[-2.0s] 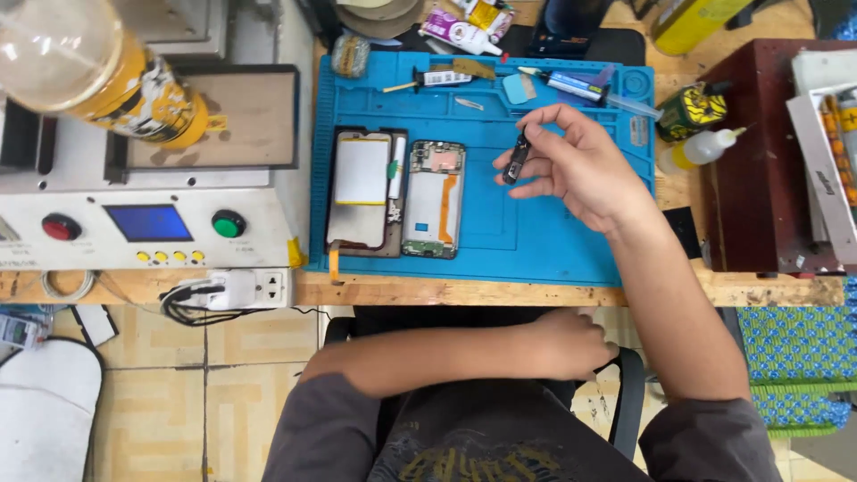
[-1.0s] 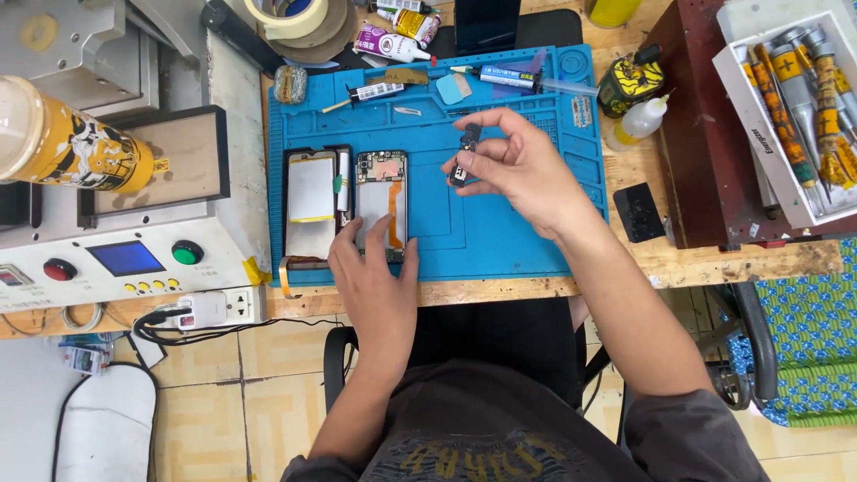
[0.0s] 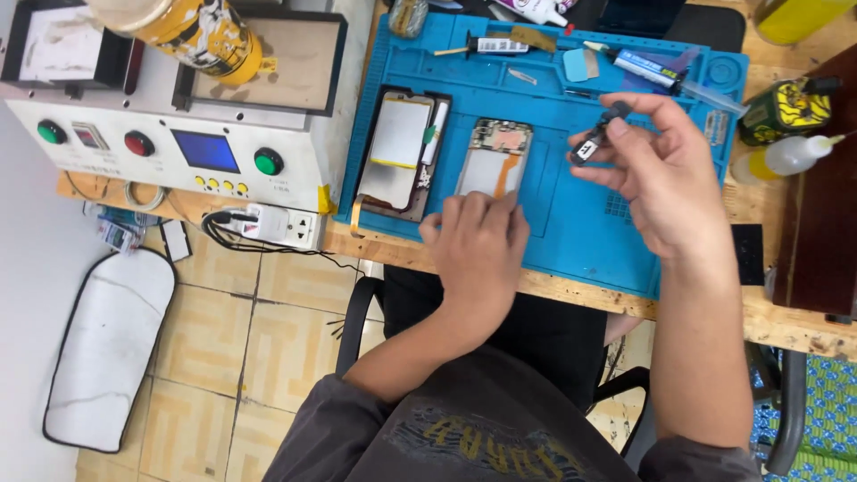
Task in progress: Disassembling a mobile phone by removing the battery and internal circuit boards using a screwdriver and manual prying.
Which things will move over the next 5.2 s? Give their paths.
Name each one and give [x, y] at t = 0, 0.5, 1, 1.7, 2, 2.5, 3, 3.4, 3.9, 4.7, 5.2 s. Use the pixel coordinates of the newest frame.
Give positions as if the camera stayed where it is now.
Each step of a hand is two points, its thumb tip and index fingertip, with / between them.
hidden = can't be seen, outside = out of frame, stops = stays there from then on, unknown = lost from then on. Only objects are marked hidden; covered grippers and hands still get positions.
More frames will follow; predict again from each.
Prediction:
small black loudspeaker module: [597, 135] [589, 141] [579, 143] [583, 148] [578, 155] [554, 163] [565, 150] [566, 150] [568, 149] [557, 154] [528, 164]
opened phone chassis with orange flex cable: [491, 174] [561, 193] [561, 202] stops
left hand: [516, 210]/[515, 199] [587, 231]/[587, 223] [567, 169]/[556, 147] [565, 159]/[562, 156] [558, 163]/[555, 160] [528, 167]/[521, 165] [414, 193]/[407, 188] [419, 196]/[409, 190] [420, 196]/[410, 188] [531, 209]/[501, 145] [519, 175]/[520, 155]
right hand: [608, 124]/[602, 103] [597, 133]/[603, 116] [585, 136]/[593, 118] [582, 147]/[586, 127] [576, 146]/[583, 131] [562, 155]/[568, 142] [570, 143]/[579, 131] [571, 142]/[578, 128] [574, 141]/[581, 126] [571, 143]/[576, 134] [560, 157]/[554, 162]

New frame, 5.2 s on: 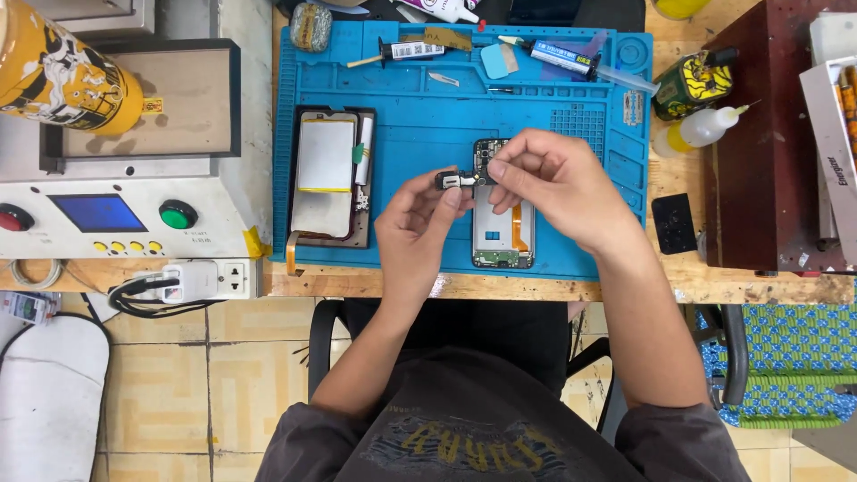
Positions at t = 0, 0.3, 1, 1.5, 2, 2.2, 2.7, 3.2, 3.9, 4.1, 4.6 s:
left hand: [457, 192]/[454, 170] [448, 191]/[454, 173] [450, 193]/[445, 167] [450, 192]/[447, 170] [449, 191]/[443, 171] [450, 193]/[445, 173] [430, 189]/[427, 175] stops
right hand: [494, 168]/[489, 174] [497, 159]/[489, 178] [495, 177]/[484, 163] [494, 173]/[484, 160] [497, 166]/[487, 162] [499, 164]/[487, 162] [504, 161]/[499, 152] [498, 176]/[491, 169] stops

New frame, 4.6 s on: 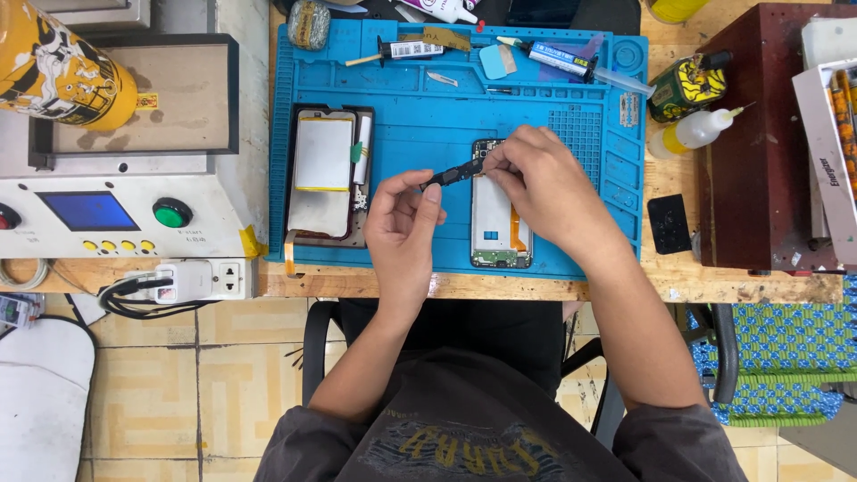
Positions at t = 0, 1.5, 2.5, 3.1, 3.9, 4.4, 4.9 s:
small black loudspeaker module: [454, 174] [487, 185] [526, 238] [511, 245] [505, 248] stops
left hand: [435, 189]/[430, 177] [465, 201]/[457, 187] [487, 236]/[491, 216] [491, 248]/[496, 237] [497, 261]/[495, 238] stops
right hand: [496, 173]/[491, 168] [531, 123]/[528, 128] [552, 249]/[552, 234] [529, 251]/[529, 239] [525, 251]/[524, 239] stops

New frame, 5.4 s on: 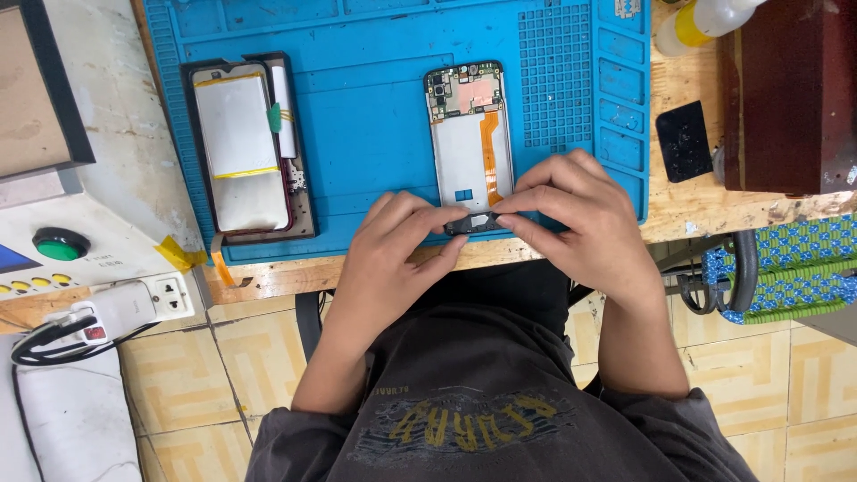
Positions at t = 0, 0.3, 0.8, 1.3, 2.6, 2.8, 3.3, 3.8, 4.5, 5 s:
small black loudspeaker module: [477, 222] [476, 223] [476, 224] [477, 223] [478, 223] [478, 223] [478, 224] [474, 219] [475, 196] [484, 211]
left hand: [465, 242]/[463, 212] [465, 242]/[463, 214] [465, 239]/[462, 216] [465, 238]/[462, 217] [468, 242]/[463, 212] [469, 241]/[462, 211] [465, 241]/[468, 205] [456, 235]/[438, 210] [462, 219]/[460, 195] [464, 215]/[466, 211]
right hand: [498, 221]/[494, 206] [496, 221]/[495, 206] [499, 221]/[496, 208] [502, 222]/[497, 210] [499, 222]/[499, 208] [502, 233]/[497, 210] [499, 231]/[490, 214] [498, 229]/[473, 217] [497, 214]/[481, 196] [504, 226]/[494, 207]

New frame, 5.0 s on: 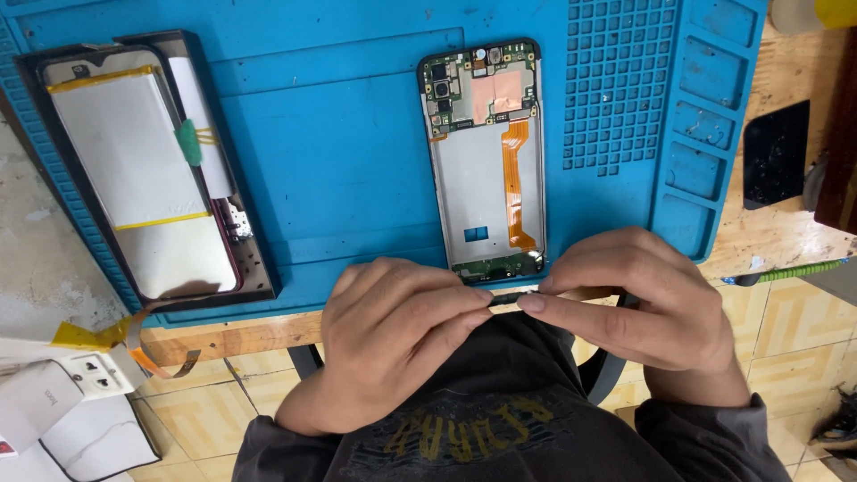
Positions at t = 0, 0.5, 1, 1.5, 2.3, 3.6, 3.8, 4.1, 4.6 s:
small black loudspeaker module: [509, 297] [504, 277] [500, 264] [496, 263] [499, 267] [497, 272] [504, 272] stops
left hand: [482, 309]/[485, 301] [503, 313]/[478, 268] [490, 286]/[479, 245] [486, 282]/[476, 246] [474, 287]/[481, 263] [473, 305]/[483, 295] [465, 299]/[461, 288] [468, 303]/[452, 282] outside
right hand: [533, 310]/[524, 292] [534, 293]/[524, 267] [540, 281]/[517, 255] [535, 280]/[511, 250] [524, 305]/[514, 267] [553, 313]/[529, 286] [548, 316]/[527, 286] [517, 335]/[508, 274] outside/[504, 477]

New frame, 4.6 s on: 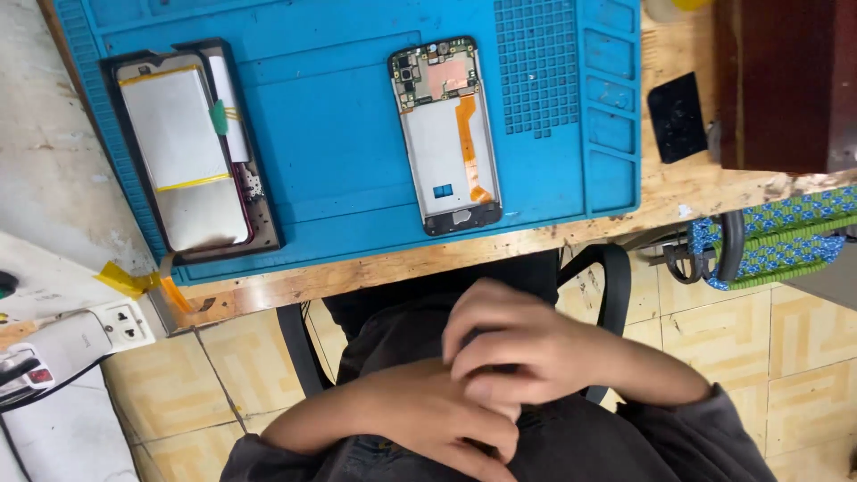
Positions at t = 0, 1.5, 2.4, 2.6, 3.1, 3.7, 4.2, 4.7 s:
orange-yellow precision screwdriver: hidden hidden hidden [467, 209] [255, 195] [284, 172] [433, 225] [453, 220]
left hand: [509, 470]/[495, 455] [260, 287]/[119, 364] [298, 239]/[101, 300] [313, 238]/[139, 283] [306, 237]/[160, 273] [310, 249]/[144, 296] [387, 320]/[337, 317] [390, 320]/[368, 317]

